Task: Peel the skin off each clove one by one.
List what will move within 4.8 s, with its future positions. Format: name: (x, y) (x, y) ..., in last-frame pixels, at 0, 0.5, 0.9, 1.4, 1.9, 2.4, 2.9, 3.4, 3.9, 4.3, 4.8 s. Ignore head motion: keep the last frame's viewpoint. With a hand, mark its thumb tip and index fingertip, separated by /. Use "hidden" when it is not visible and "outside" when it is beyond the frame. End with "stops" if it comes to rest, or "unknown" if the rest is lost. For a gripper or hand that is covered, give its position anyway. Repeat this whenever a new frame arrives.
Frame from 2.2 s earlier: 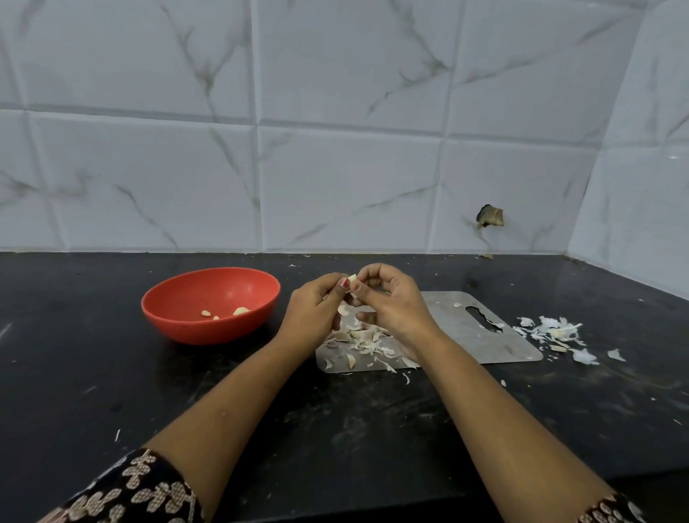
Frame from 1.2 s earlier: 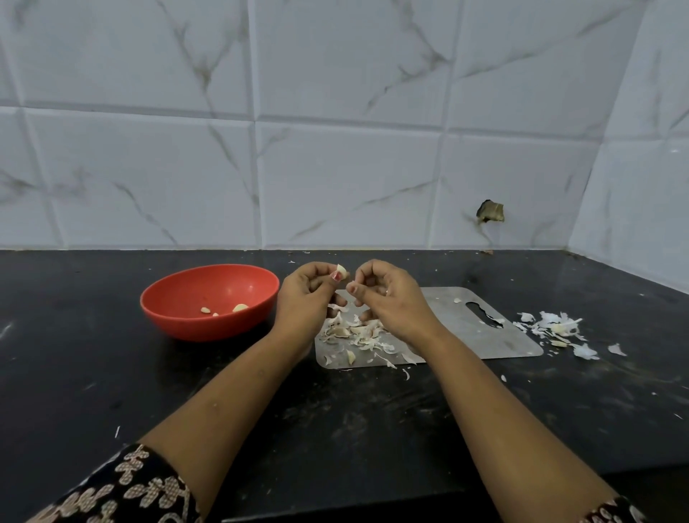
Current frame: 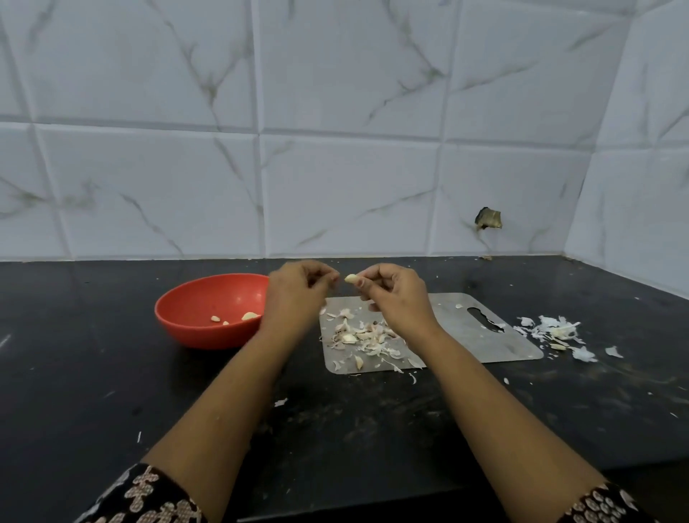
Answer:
garlic clove: hidden hidden hidden hidden hidden (359, 307) (360, 284) (353, 278) (351, 279) (353, 275) (362, 274)
left hand: (333, 272)/(339, 276) (208, 282)/(212, 280) (221, 271)/(232, 269) (328, 310)/(348, 305) (331, 316)/(345, 309) (335, 290)/(343, 246) (358, 287)/(358, 271) (347, 279)/(350, 278) (350, 277)/(350, 282) (348, 273)/(349, 278) (346, 298)/(353, 295)
right hand: (354, 279)/(353, 282) (261, 302)/(254, 301) (294, 270)/(293, 282) (350, 322)/(344, 316) (354, 321)/(350, 318) (354, 305)/(353, 306) (363, 284)/(353, 282) (360, 276)/(355, 278) (356, 279)/(350, 274) (358, 273)/(353, 270) (366, 271)/(362, 267)

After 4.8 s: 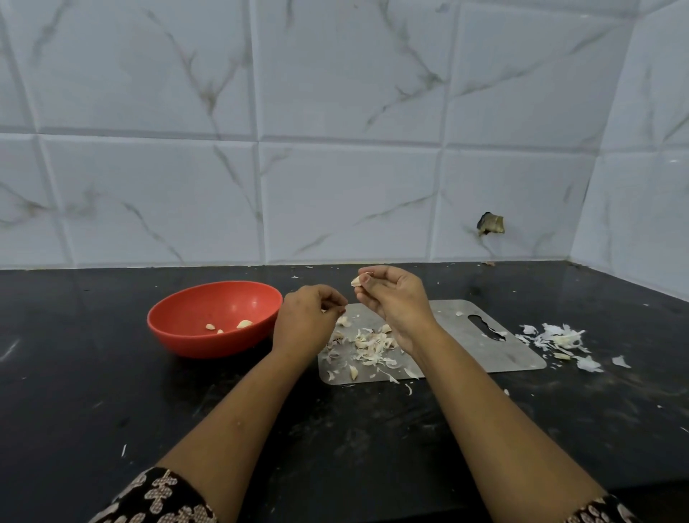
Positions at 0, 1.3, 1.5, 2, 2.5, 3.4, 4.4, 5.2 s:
garlic clove: (356, 281) (346, 287) (344, 290) (353, 284) (359, 281) (345, 289) stops
left hand: (341, 306)/(348, 303) (341, 288)/(342, 285) (340, 291)/(342, 287) (344, 290)/(348, 293) (329, 309)/(349, 302) (341, 292)/(341, 291) (348, 291)/(343, 292) (343, 288)/(343, 293)
right hand: (361, 278)/(357, 274) (348, 288)/(343, 282) (347, 290)/(342, 286) (355, 282)/(353, 278) (362, 279)/(356, 278) (345, 284)/(340, 293) (353, 282)/(345, 292) (348, 289)/(340, 292)

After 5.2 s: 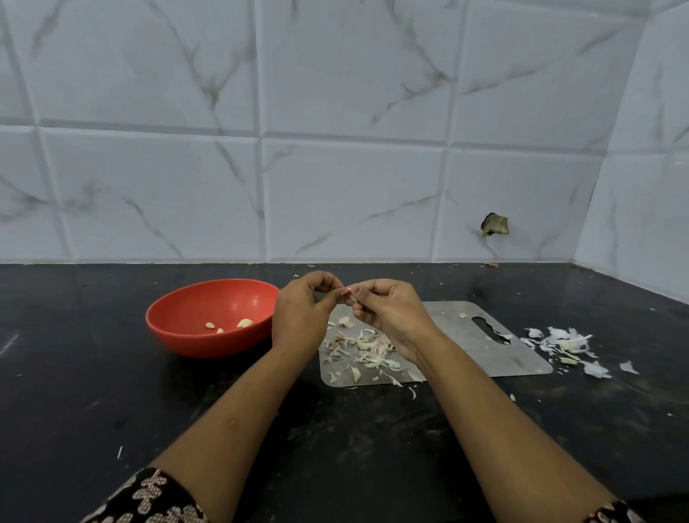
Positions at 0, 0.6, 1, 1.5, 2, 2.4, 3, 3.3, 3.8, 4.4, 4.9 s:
garlic clove: (350, 292) (355, 291) (355, 297) (355, 305) (380, 289) (362, 290) (348, 297) (344, 295) (347, 291) stops
left hand: (346, 288)/(346, 293) (348, 290)/(350, 290) (350, 289)/(350, 289) (345, 294)/(345, 293) (353, 306)/(353, 308) (332, 307)/(350, 303) (344, 286)/(348, 309) (341, 288)/(334, 311) (341, 282)/(346, 306) (345, 282)/(357, 305) (343, 289)/(348, 294)
right hand: (351, 289)/(343, 292) (356, 287)/(344, 292) (354, 288)/(343, 294) (352, 296)/(340, 304) (378, 286)/(369, 291) (362, 294)/(356, 287) (348, 295)/(343, 312) (351, 295)/(351, 312) (350, 296)/(344, 302) (363, 290)/(354, 299) (357, 290)/(349, 294)

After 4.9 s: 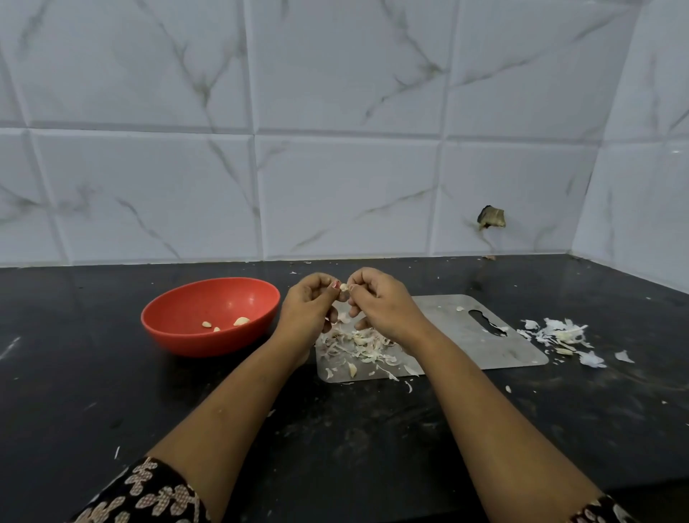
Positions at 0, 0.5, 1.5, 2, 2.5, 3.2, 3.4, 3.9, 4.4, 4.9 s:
garlic clove: (343, 288) (338, 286) (348, 301) (345, 304) (348, 307) (355, 297) stops
left hand: (338, 285)/(343, 290) (330, 278)/(338, 288) (340, 287)/(345, 298) (336, 293)/(339, 306) (341, 298)/(342, 309) (345, 293)/(352, 298) stops
right hand: (352, 285)/(344, 290) (363, 283)/(355, 293) (359, 300)/(353, 312) (355, 303)/(352, 313) (366, 310)/(351, 307) (354, 302)/(355, 298) (353, 301)/(354, 297) (351, 305)/(357, 296) (350, 302)/(359, 297) (354, 299)/(357, 290)

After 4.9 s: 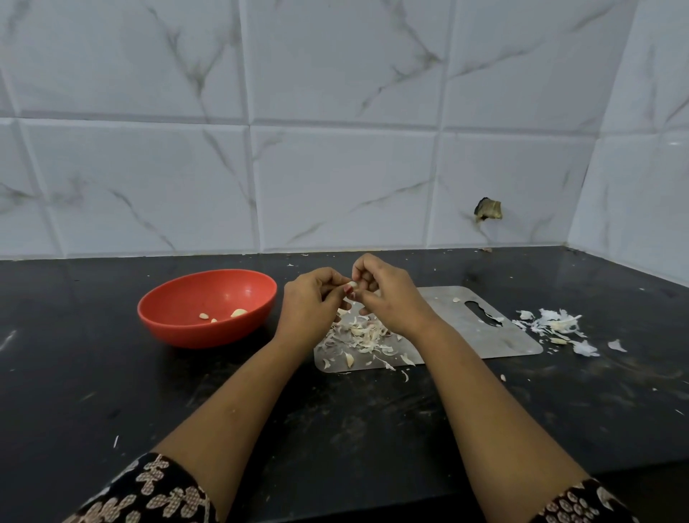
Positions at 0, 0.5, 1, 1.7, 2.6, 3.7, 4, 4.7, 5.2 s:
garlic clove: (352, 286) (349, 288) (344, 282) (333, 268) hidden hidden hidden hidden hidden
garlic clove: hidden hidden hidden hidden hidden (342, 307) (345, 300) (340, 291) (340, 288)
left hand: (344, 287)/(350, 288) (342, 290)/(350, 285) (342, 282)/(344, 280) (329, 271)/(330, 270) (208, 279)/(214, 279) (333, 300)/(335, 302) (345, 295)/(344, 309) (335, 284)/(337, 305) (333, 283)/(338, 299)
right hand: (352, 290)/(354, 282) (348, 297)/(352, 291) (346, 294)/(353, 291) (335, 271)/(334, 267) (286, 274)/(268, 278) (350, 306)/(343, 303) (348, 309)/(342, 299) (342, 290)/(339, 297) (342, 285)/(343, 305)

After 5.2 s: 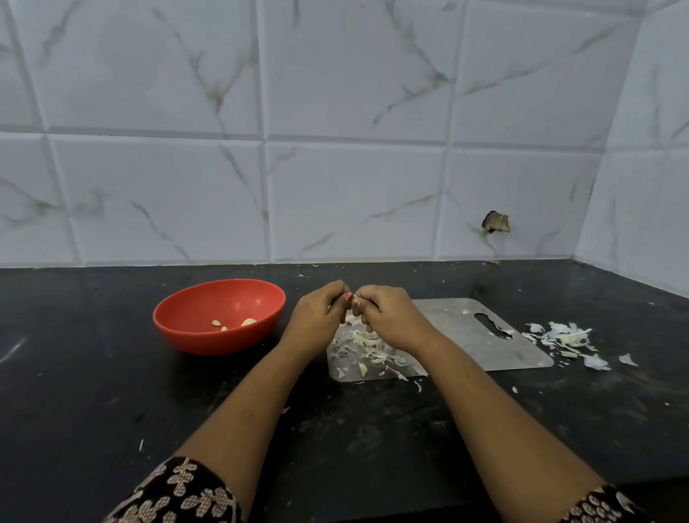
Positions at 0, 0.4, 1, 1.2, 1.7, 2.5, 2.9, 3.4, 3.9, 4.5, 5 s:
garlic clove: (353, 299) (350, 296) (357, 304) (359, 302) (347, 278) (357, 299) (353, 296) (357, 300) (359, 298) (354, 297) (351, 298)
left hand: (347, 293)/(351, 310) (342, 295)/(343, 310) (354, 301)/(348, 309) (355, 299)/(347, 309) (352, 319)/(351, 326) (359, 292)/(353, 305) (347, 286)/(356, 309) (352, 292)/(345, 310) (353, 297)/(347, 304) (347, 288)/(346, 310) (347, 287)/(345, 313)
right hand: (355, 296)/(357, 316) (352, 294)/(360, 312) (355, 300)/(359, 319) (360, 300)/(364, 319) (350, 277)/(342, 294) (360, 296)/(355, 312) (360, 293)/(355, 308) (357, 302)/(355, 317) (360, 305)/(360, 313) (358, 294)/(358, 306) (360, 298)/(355, 308)

